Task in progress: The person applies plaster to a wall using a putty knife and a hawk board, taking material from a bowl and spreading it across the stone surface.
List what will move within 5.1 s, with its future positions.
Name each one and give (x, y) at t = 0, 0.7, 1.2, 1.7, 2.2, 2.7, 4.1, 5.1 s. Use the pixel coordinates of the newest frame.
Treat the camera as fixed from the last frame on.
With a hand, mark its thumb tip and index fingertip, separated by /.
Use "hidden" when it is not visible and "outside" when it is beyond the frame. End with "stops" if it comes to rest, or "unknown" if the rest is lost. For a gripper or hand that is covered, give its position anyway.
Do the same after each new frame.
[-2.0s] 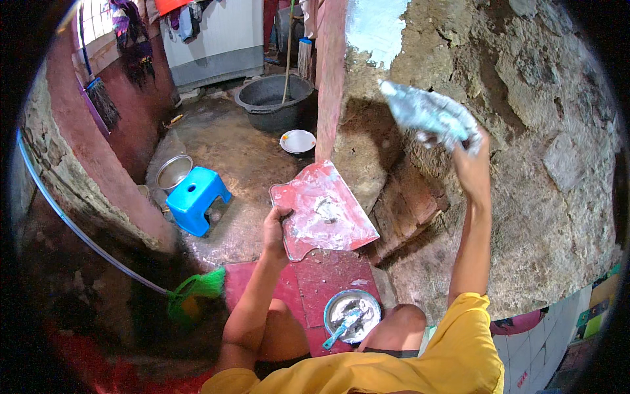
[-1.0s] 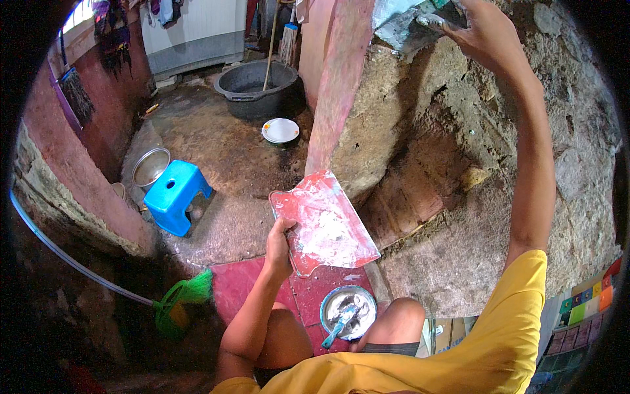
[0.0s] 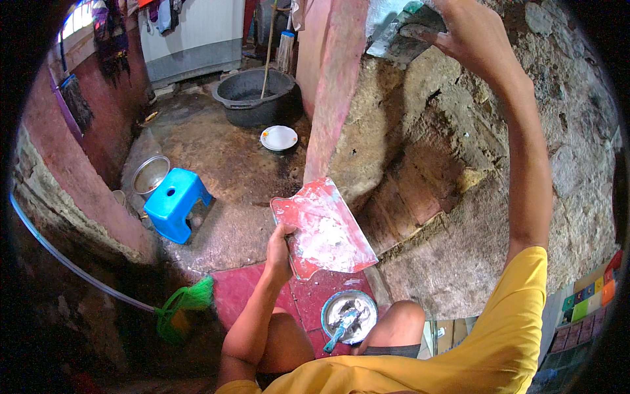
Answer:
red plastic hawk board: (322, 231) (322, 231) (322, 232) (321, 231) (321, 230) (317, 228) (299, 282) (319, 282)
wide putty knife with green handle: (401, 33) (409, 34) (411, 37) (409, 36) (404, 31) (484, 79) (373, 230) (336, 256)
left hand: (292, 225)/(302, 224) (292, 225)/(302, 223) (291, 224)/(302, 221) (291, 225)/(301, 221) (290, 224)/(302, 221) (286, 223)/(296, 218) (284, 244)/(294, 248) (315, 235)/(329, 243)
right hand: (442, 27)/(448, 13) (449, 31)/(451, 19) (448, 36)/(452, 20) (442, 26)/(447, 10) (440, 23)/(448, 14) (493, 88)/(497, 78) (394, 214)/(388, 206) (340, 237)/(334, 236)

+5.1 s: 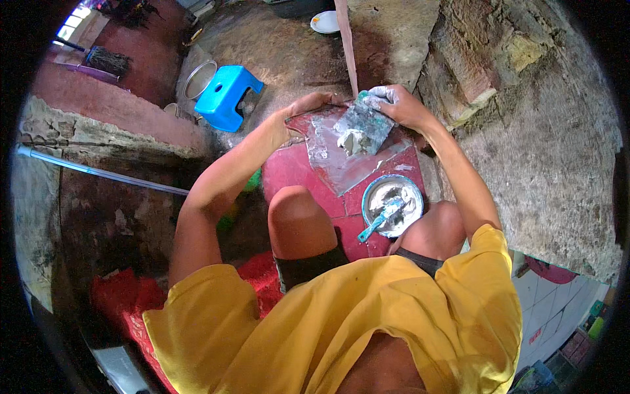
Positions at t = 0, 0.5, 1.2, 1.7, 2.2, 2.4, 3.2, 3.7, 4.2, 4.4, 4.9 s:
red plastic hawk board: (342, 153) (320, 148) (329, 73) (351, 70) (353, 80) (354, 79) (358, 82) (357, 82) (363, 80) (366, 82) (350, 81)
wide putty knife with green handle: (364, 125) (349, 147) outside hidden hidden hidden hidden hidden hidden hidden (418, 68)
left hand: (338, 101)/(355, 110) (321, 116)/(334, 120) (277, 48)/(290, 51) (292, 48)/(306, 50) (302, 56)/(318, 60) (304, 54)/(321, 59) (311, 56)/(327, 61) (311, 55)/(327, 61) (315, 56)/(334, 60) (317, 54)/(334, 58) (307, 61)/(322, 62)
right hand: (367, 103)/(362, 103) (351, 127)/(345, 128) (447, 46)/outside unknown

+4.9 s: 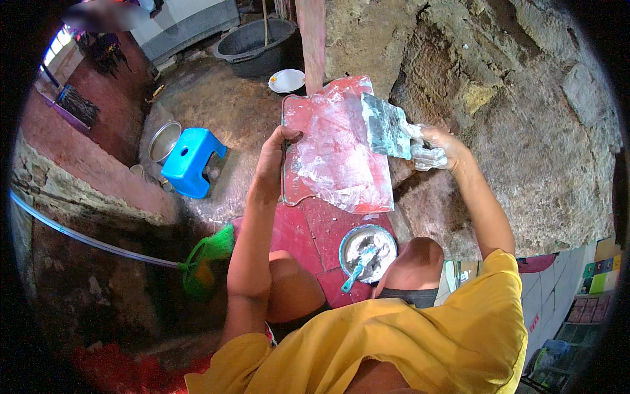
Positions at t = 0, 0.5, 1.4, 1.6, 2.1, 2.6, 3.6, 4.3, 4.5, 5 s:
red plastic hawk board: (335, 148) (330, 150) (306, 131) (305, 131) (317, 133) (331, 141) (329, 158) (318, 158) (327, 168) (305, 188)
wide putty knife with green handle: (390, 129) (392, 147) (393, 156) (387, 160) (388, 147) (416, 106) (403, 151) (397, 161) (410, 136) (406, 135)
left hand: (295, 130)/(308, 131) (290, 132)/(299, 129) (266, 128)/(277, 133) (267, 130)/(278, 135) (279, 135)/(287, 145) (286, 137)/(294, 144) (289, 138)/(296, 139) (282, 138)/(290, 140) (289, 142)/(297, 144) (281, 150)/(289, 153)
right hand: (411, 126)/(401, 133) (403, 146)/(403, 158) (421, 184)/(416, 159) (426, 186)/(413, 164) (422, 177)/(410, 150) (442, 132)/(439, 107) (419, 156)/(412, 148) (412, 155)/(403, 149) (423, 132)/(412, 124) (427, 131)/(424, 113)

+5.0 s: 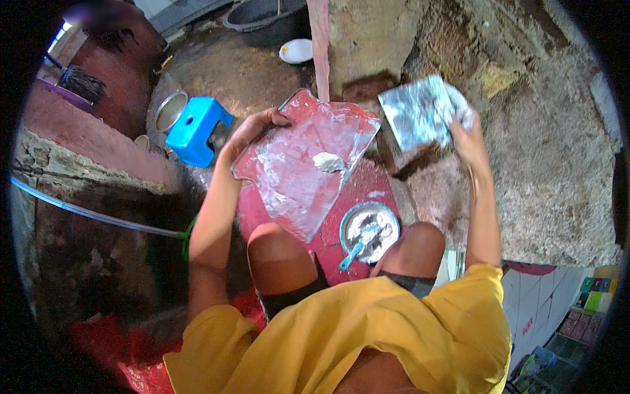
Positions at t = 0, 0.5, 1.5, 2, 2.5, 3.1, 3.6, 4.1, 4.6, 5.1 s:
red plastic hawk board: (305, 160) (294, 173) (309, 154) (320, 138) (322, 133) (331, 122) (342, 146) (338, 147) (343, 149) (344, 150)
wide putty knife with green handle: (417, 112) (386, 137) (347, 151) (379, 112) (366, 135) (400, 57) outside hidden hidden hidden
left hand: (281, 119)/(290, 122) (282, 129)/(290, 130) (292, 144)/(297, 136) (282, 117)/(305, 125) (294, 112)/(312, 122) (278, 99)/(300, 111) (300, 130)/(321, 132) (303, 132)/(322, 137) (306, 133)/(323, 143) (309, 133)/(326, 148)
right hand: (440, 110)/(439, 91) (402, 127)/(399, 118) (366, 148)/(361, 142) (401, 124)/(388, 99) (380, 144)/(381, 119) (408, 96)/(416, 48) unknown

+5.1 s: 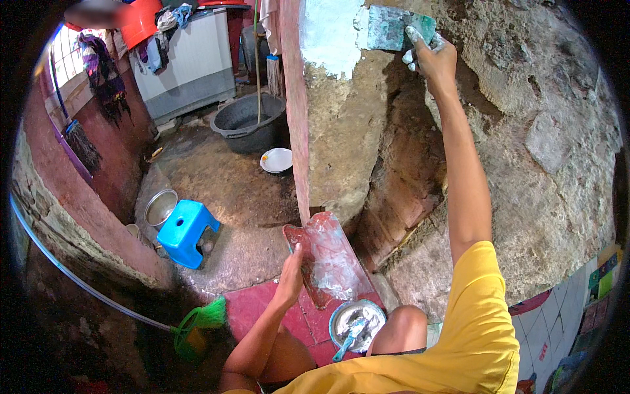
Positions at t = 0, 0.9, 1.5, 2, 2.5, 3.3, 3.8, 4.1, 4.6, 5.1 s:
red plastic hawk board: (326, 259) (325, 257) (325, 257) (323, 258) (323, 257) (315, 251) (298, 252) (296, 256) (282, 247) (279, 247)
wide putty knife with green handle: (397, 29) (391, 32) (388, 28) (414, 32) (384, 33) (418, 42) (333, 234) (335, 238) (356, 231) (393, 75)
left hand: (295, 247)/(310, 258) (293, 246)/(311, 253) (297, 247)/(312, 249) (292, 246)/(310, 255) (290, 247)/(305, 256) (277, 243)/(294, 240) (266, 247)/(274, 248) (266, 249)/(274, 251) (246, 246)/(256, 243) (245, 249)/(254, 248)
right hand: (413, 35)/(412, 39) (414, 38)/(410, 46) (408, 33)/(409, 41) (432, 41)/(431, 47) (408, 36)/(406, 44) (446, 50)/(442, 58) (346, 218)/(348, 229) (349, 226)/(350, 233) (374, 229)/(370, 232) (424, 76)/(424, 45)

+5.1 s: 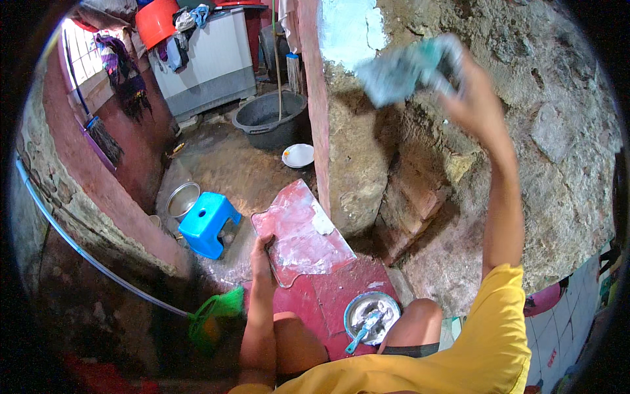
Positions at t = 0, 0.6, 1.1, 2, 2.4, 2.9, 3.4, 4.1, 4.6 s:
red plastic hawk board: (299, 233) (308, 233) (245, 237) (278, 236) (287, 234) (285, 195) (293, 204) stops
wide putty knife with green handle: (404, 72) (415, 63) (358, 275) (346, 288) (352, 231) (418, 19) (397, 36) (388, 23) (386, 11)
left hand: (267, 235)/(275, 234) (278, 232)/(286, 233) (219, 243)/(223, 230) (254, 235)/(260, 230) (258, 235)/(266, 234) (255, 201)/(264, 186) (266, 208)/(274, 202) stops
right hand: (432, 72)/(430, 44) (432, 26)/(430, 10) (374, 296)/(376, 295) (350, 283)/(339, 276) (367, 233)/(360, 222) (451, 5)/outside (413, 27)/(414, 13) (402, 10)/outside outside

